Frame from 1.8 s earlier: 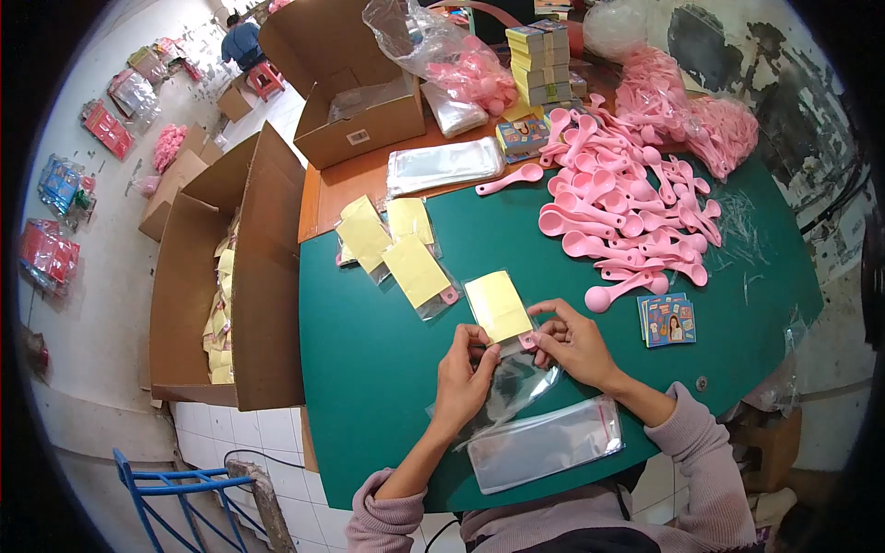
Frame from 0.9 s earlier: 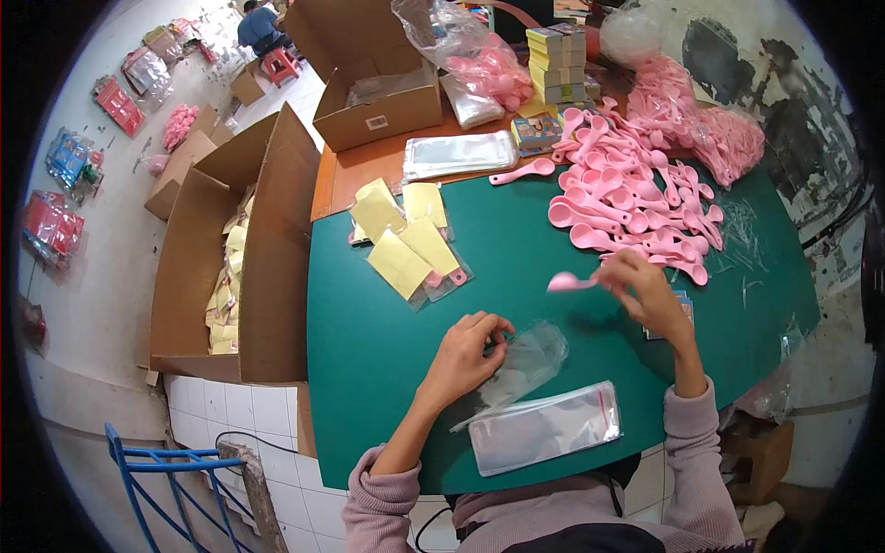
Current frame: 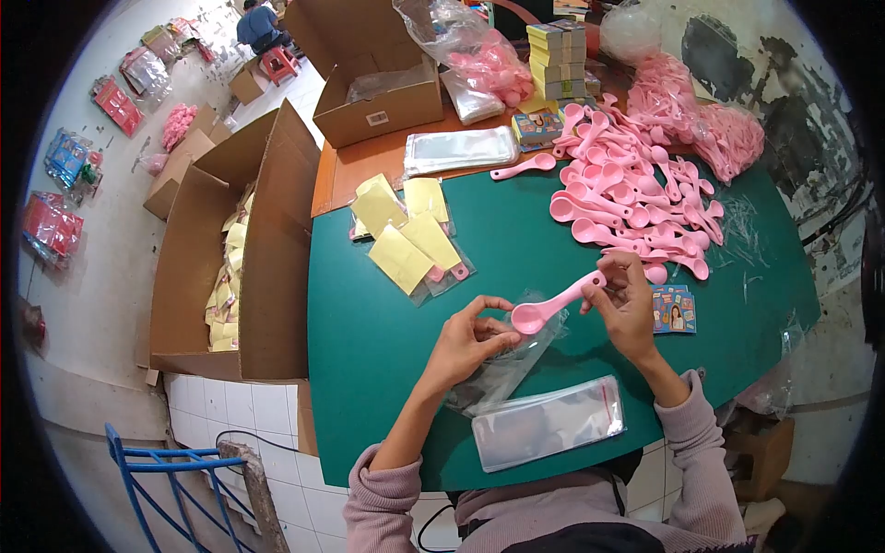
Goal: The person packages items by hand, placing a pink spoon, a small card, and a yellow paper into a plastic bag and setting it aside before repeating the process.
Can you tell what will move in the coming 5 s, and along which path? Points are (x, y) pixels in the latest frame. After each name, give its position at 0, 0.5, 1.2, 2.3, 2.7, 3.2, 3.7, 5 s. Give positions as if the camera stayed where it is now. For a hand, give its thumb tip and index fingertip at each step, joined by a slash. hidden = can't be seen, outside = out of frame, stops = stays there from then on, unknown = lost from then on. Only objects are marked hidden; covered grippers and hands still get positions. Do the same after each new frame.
pink plastic spoon: (557, 303) (540, 324) (497, 338) (504, 350) (515, 364) (533, 325) (507, 312) hidden
clear plastic bag: (512, 353) (515, 338) (512, 328) (519, 337) (523, 348) (539, 316) (524, 309) (505, 305)
printed card with yellow back: (676, 311) (676, 311) (676, 311) (558, 314) (550, 326) (530, 306) (509, 300) (502, 288)
left hand: (515, 334)/(508, 311) (523, 315)/(529, 296) (501, 299)/(522, 304) (517, 316)/(518, 327) (522, 327)/(504, 283) (496, 311)/(493, 292) (483, 302)/(483, 284) (491, 356)/(470, 316)
right hand: (585, 287)/(599, 266) (564, 308)/(583, 292) (685, 300)/(704, 277) (572, 306)/(572, 295) (542, 340)/(554, 329) (546, 311)/(548, 313) (552, 316)/(531, 294) (512, 376)/(513, 361)

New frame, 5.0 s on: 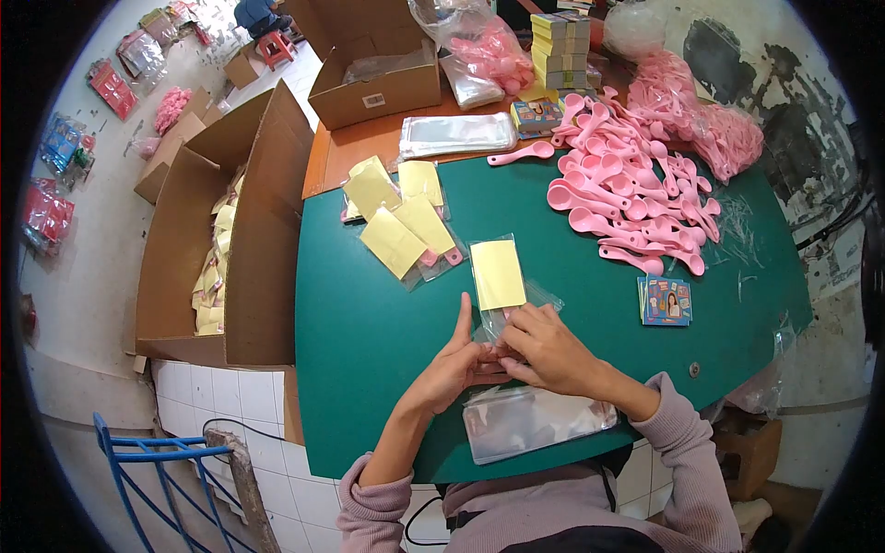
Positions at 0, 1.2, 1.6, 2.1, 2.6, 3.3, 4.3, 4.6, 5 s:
pink plastic spoon: hidden (515, 310) (526, 312) (522, 324) (523, 324) (435, 228) stops
clear plastic bag: (501, 292) (502, 298) (510, 294) (505, 293) (507, 293) (412, 207) stops
printed card with yellow back: (498, 274) (499, 274) (507, 278) (504, 287) (506, 289) (409, 205) stops
pink plastic spoon: (632, 257) (632, 257) (632, 257) (632, 257) (632, 257) (622, 250) (587, 265) (569, 279) (560, 288)
clear plastic bag: (483, 373) (483, 373) (483, 373) (483, 373) (483, 373) (528, 311) (533, 325) (500, 345) (506, 345)
left hand: (485, 343)/(464, 303) (499, 340)/(508, 338) (488, 342)/(491, 325) (494, 333)/(485, 330) (492, 330)/(484, 323) (499, 303)/(488, 273) (522, 316)/(513, 307) (514, 306)/(507, 292) (519, 310)/(522, 285)
right hand: (506, 365)/(508, 350) (525, 325)/(521, 308) (538, 326)/(539, 310) (532, 308)/(537, 311) (533, 308)/(537, 305) (623, 249)/(618, 230) (606, 248)/(608, 232) (597, 264)/(601, 247) (582, 273)/(586, 253)

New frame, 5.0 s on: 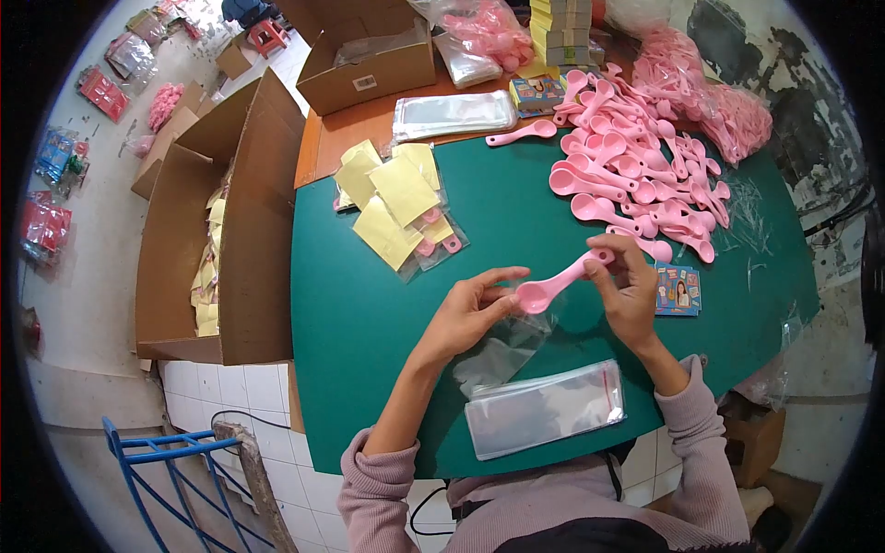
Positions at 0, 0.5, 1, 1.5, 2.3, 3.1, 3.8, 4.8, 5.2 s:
pink plastic spoon: (564, 278) (558, 286) (504, 333) (492, 342) (506, 358) (534, 325) hidden (535, 283) (534, 281)
clear plastic bag: (506, 344) (519, 328) (523, 318) (521, 312) (534, 340) (551, 313) (520, 259) stops
printed card with yellow back: (678, 292) (678, 292) (678, 292) (693, 289) (573, 320) (535, 303) (519, 240) stops
left hand: (521, 301)/(524, 273) (520, 302)/(532, 305) (519, 291)/(536, 300) (512, 292)/(526, 301) (532, 319)/(538, 320) (487, 325)/(498, 279) (501, 310)/(477, 273) (507, 307)/(499, 275) (512, 305)/(519, 295)
right hand: (588, 262)/(592, 241) (582, 262)/(600, 242) (583, 301)/(583, 290) (705, 287)/(712, 277) (586, 318)/(594, 301) (573, 312)/(588, 305) (532, 338)/(534, 318) (735, 217)/(734, 219) (568, 310)/(559, 288)

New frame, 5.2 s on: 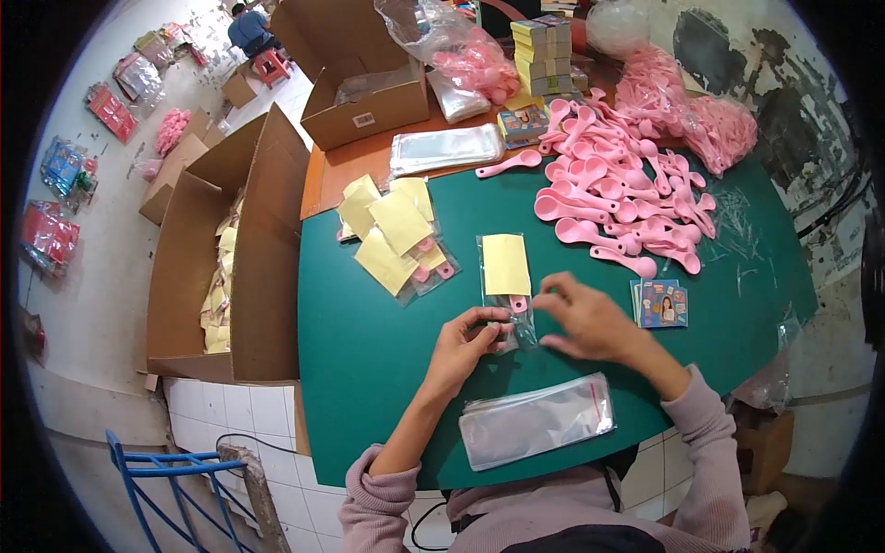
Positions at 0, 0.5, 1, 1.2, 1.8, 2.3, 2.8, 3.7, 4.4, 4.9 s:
pink plastic spoon: (519, 301) (532, 305) (527, 309) (525, 308) (524, 311) (448, 295) stops
clear plastic bag: (507, 286) (515, 284) (507, 282) (505, 282) (506, 284) (459, 262) stops
printed card with yellow back: (506, 264) (512, 273) (506, 277) (504, 277) (504, 278) (460, 258) stops
pink plastic spoon: (624, 260) (624, 260) (624, 260) (624, 260) (624, 260) (603, 254) (586, 266) (553, 306) (496, 368) (473, 356)
clear plastic bag: hidden hidden hidden hidden (537, 419) (537, 419) (540, 421) (505, 359) (507, 348) (495, 329)
left hand: (499, 324)/(507, 315) (503, 329)/(496, 316) (500, 320)/(494, 321) (498, 321)/(489, 320) (493, 323)/(484, 297) (454, 299)/(441, 272) (546, 395)/(544, 383) (515, 340)/(506, 307) (513, 318)/(535, 322) (491, 304)/(511, 306)
right hand: (552, 327)/(542, 306) (546, 318)/(548, 308) (536, 302)/(540, 307) (535, 300)/(542, 301) (532, 304)/(527, 285) (603, 265)/(602, 248) (591, 264)/(588, 239) (573, 291)/(583, 263) (574, 370)/(524, 332) (685, 300)/(694, 287)

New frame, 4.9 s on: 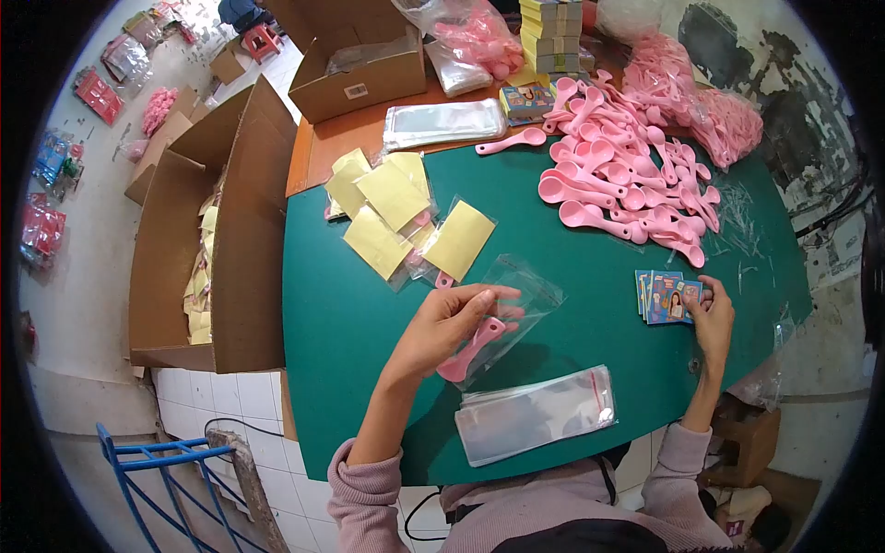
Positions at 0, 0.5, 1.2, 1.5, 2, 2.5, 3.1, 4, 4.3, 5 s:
pink plastic spoon: (473, 348) (472, 357) (491, 367) (516, 362) (537, 301) (517, 274) (524, 280) (536, 289) (547, 302) (545, 301)
clear plastic bag: (499, 321) (502, 329) (517, 352) (530, 358) (550, 290) (503, 258) (510, 268) (523, 279) (531, 290) (522, 270)
printed card with yellow back: (676, 301) (680, 288) (554, 335) (550, 344) (529, 280) (503, 234) (509, 252) (519, 252) (527, 262) (520, 264)
left hand: (495, 293)/(515, 295) (500, 299)/(522, 298) (529, 328)/(537, 328) (532, 342)/(509, 277) (474, 306)/(479, 290) (485, 311)/(473, 281) (494, 319)/(472, 271) (500, 326)/(522, 307) (500, 330)/(511, 305) (512, 307)/(499, 310)
right hand: (689, 294)/(699, 281) (714, 270)/(720, 273) (568, 319)/(574, 308) (539, 345)/(548, 329) (562, 281)/(566, 273) (519, 334)/(514, 311) (508, 345)/(516, 333) (563, 333)/(562, 286) (559, 319)/(558, 307) (555, 297)/(559, 295)

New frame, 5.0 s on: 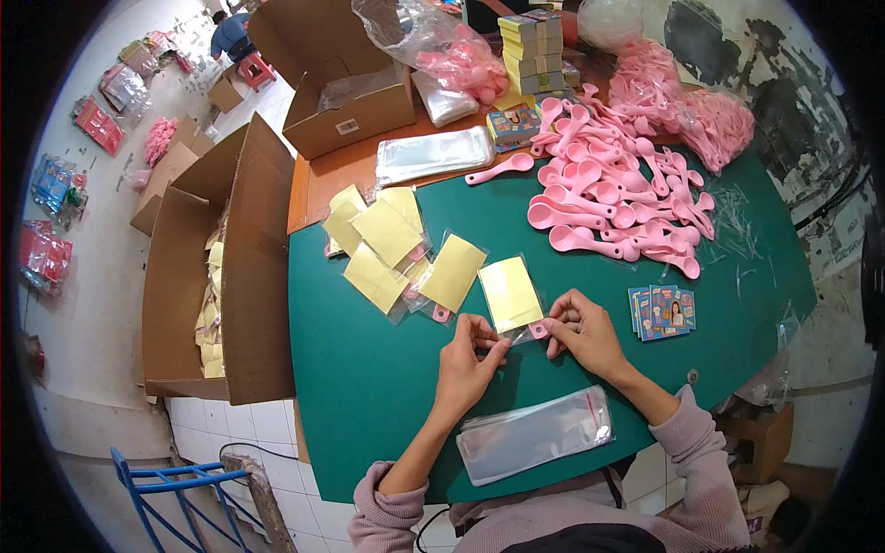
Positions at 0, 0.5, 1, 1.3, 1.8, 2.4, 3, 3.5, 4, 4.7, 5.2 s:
pink plastic spoon: (536, 328) (536, 329) (419, 247) stops
clear plastic bag: (513, 299) (512, 301) (382, 235) stops
printed card with yellow back: (510, 293) (509, 294) (379, 233) stops
pink plastic spoon: (588, 243) (588, 243) (579, 251) (574, 259) (553, 302) (524, 348) (490, 383) (491, 384) (498, 391) (492, 381) (489, 388)
clear plastic bag: (536, 435) (536, 435) (536, 435) (531, 434) (500, 361) (521, 361) (509, 357) (510, 356) (518, 378) (505, 372) (514, 377)
printed card with yellow back: (669, 312) (669, 312) (669, 312) (669, 312) (669, 312) (669, 312) (669, 312) (673, 317) (583, 324) (569, 342) (549, 365)
left hand: (505, 335)/(493, 339) (503, 342)/(490, 301) (557, 410)/(554, 386) (540, 407)/(538, 396) (499, 341)/(489, 327) (519, 345)/(537, 357) (511, 325)/(531, 324) (504, 321)/(529, 323) (521, 336)/(542, 335) (517, 327)/(528, 334) (528, 347)/(536, 345)
right hand: (546, 323)/(551, 320) (552, 321)/(543, 292) (604, 261)/(606, 248) (601, 258)/(603, 243) (583, 282)/(590, 260) (564, 311)/(557, 297) (679, 299)/(691, 288) (684, 308)/(696, 289) (603, 306)/(608, 288) (587, 323)/(592, 308) (567, 341)/(581, 328)

